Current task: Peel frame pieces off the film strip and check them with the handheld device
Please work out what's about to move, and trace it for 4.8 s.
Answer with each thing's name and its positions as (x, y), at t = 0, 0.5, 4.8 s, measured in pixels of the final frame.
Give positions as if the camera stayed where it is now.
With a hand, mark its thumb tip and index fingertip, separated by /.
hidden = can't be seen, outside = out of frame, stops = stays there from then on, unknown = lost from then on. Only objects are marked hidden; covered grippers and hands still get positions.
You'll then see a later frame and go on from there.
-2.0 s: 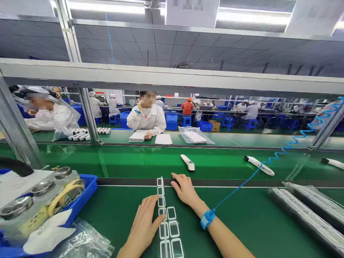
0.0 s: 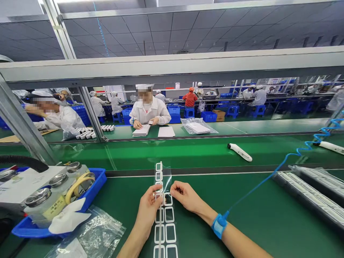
white-rimmed screen frame piece: (168, 199) (178, 175) outside
right hand: (170, 190)/(173, 195) (183, 171)/(183, 177) (159, 242)/(156, 256)

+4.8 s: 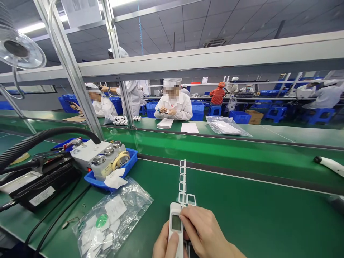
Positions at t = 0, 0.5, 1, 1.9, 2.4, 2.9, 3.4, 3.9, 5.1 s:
clear film strip of white frames: (185, 197) (185, 197) (185, 197) (185, 197) (190, 191) (187, 195) (188, 198) (183, 191) (184, 196)
white-rimmed screen frame piece: (176, 222) (183, 228) (202, 212) (213, 143) (213, 143) (213, 143) hidden hidden hidden
white-rimmed screen frame piece: (191, 200) (191, 200) (191, 200) (191, 200) (195, 202) (192, 196) (192, 199) (224, 163) hidden
white-rimmed screen frame piece: hidden hidden hidden (195, 213) (195, 218) (195, 211) (193, 215) (191, 207) hidden
white-rimmed screen frame piece: hidden hidden hidden hidden hidden (198, 225) (196, 229) (193, 217) hidden
white handheld thermometer: (176, 233) (182, 234) (199, 218) (213, 143) (213, 143) (213, 143) hidden hidden hidden
right hand: (185, 215)/(181, 224) (184, 208)/(179, 204) (198, 222)/(190, 208) (198, 163)/(195, 157) (193, 168)/(191, 169) (197, 188)/(196, 194) (195, 191)/(198, 197) (229, 167)/(228, 168) unknown

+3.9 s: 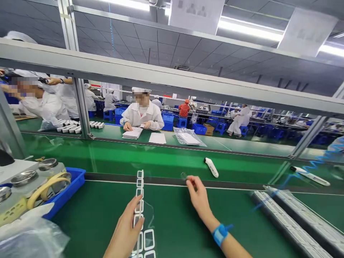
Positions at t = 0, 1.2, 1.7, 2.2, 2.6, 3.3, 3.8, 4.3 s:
clear film strip of white frames: (142, 219) (142, 226) stops
white-rimmed screen frame piece: (184, 177) hidden hidden (124, 245) (138, 208) (144, 211) (143, 212) (143, 214)
white handheld thermometer: hidden hidden hidden hidden outside (137, 238) (135, 241) (135, 243)

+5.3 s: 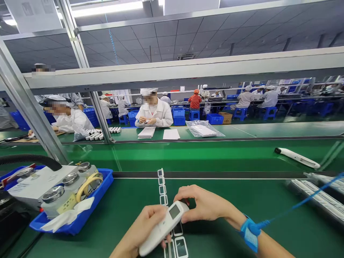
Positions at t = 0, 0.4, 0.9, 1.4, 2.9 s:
clear film strip of white frames: (166, 207) (166, 207) (166, 207) (173, 203) (166, 207)
white-rimmed screen frame piece: (174, 211) (205, 152) (198, 155) stops
white-rimmed screen frame piece: (177, 229) (177, 229) (177, 229) (181, 217) (170, 204)
white-rimmed screen frame piece: (181, 247) (181, 247) (181, 247) (184, 236) (170, 220)
white handheld thermometer: (163, 228) (203, 151) (197, 156) stops
left hand: (166, 205)/(171, 212) (158, 191)/(157, 185) (166, 198)/(166, 184) (166, 194)/(164, 179) (167, 198)/(166, 190)
right hand: (182, 219)/(177, 207) (204, 157)/(208, 158) (188, 173)/(186, 167) (177, 173)/(175, 172) (173, 195)/(177, 200)

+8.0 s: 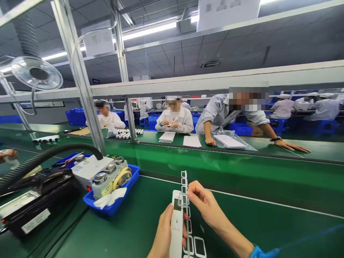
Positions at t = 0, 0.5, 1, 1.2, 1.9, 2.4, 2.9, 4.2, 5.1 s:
clear film strip of white frames: (188, 219) (188, 219) (188, 219) (188, 219) (188, 219) (188, 219) (188, 219) (183, 212) (180, 216)
white-rimmed screen frame piece: hidden hidden (174, 195) (174, 197) (173, 206) (219, 162) (215, 163) (215, 163) hidden
white-rimmed screen frame piece: (199, 247) (199, 247) (199, 247) (199, 247) (199, 247) (199, 247) (199, 247) (188, 222) (206, 199)
white handheld thermometer: hidden (188, 212) (173, 210) (173, 213) (165, 219) (217, 160) (215, 163) (215, 163) hidden
left hand: (172, 200)/(187, 217) (174, 202)/(188, 221) (181, 210)/(184, 213) (183, 211)/(185, 215) (188, 223)/(191, 229) (175, 203)/(174, 198) (188, 237)/(186, 206) (187, 214)/(183, 202) (183, 216)/(183, 203)
right hand: (188, 190)/(192, 200) (185, 197)/(189, 206) (187, 199)/(189, 208) (186, 198)/(190, 208) (190, 226)/(183, 212) (221, 167)/(224, 170) (197, 188)/(194, 178) (194, 214)/(196, 220) (209, 193)/(212, 200)

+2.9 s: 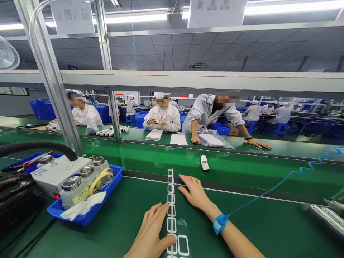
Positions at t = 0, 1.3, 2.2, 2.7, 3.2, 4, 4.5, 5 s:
clear film strip of white frames: (174, 214) (168, 213) (165, 217) (164, 225) (164, 236) stops
white-rimmed screen frame piece: (183, 245) (173, 222) (190, 196) hidden hidden (187, 194) (180, 188) (186, 198)
left hand: (172, 237)/(171, 204) (171, 214)/(168, 201) (167, 216)/(168, 202) unknown
right hand: (182, 185)/(180, 176) (178, 213)/(180, 218) (193, 190)/(196, 197) unknown

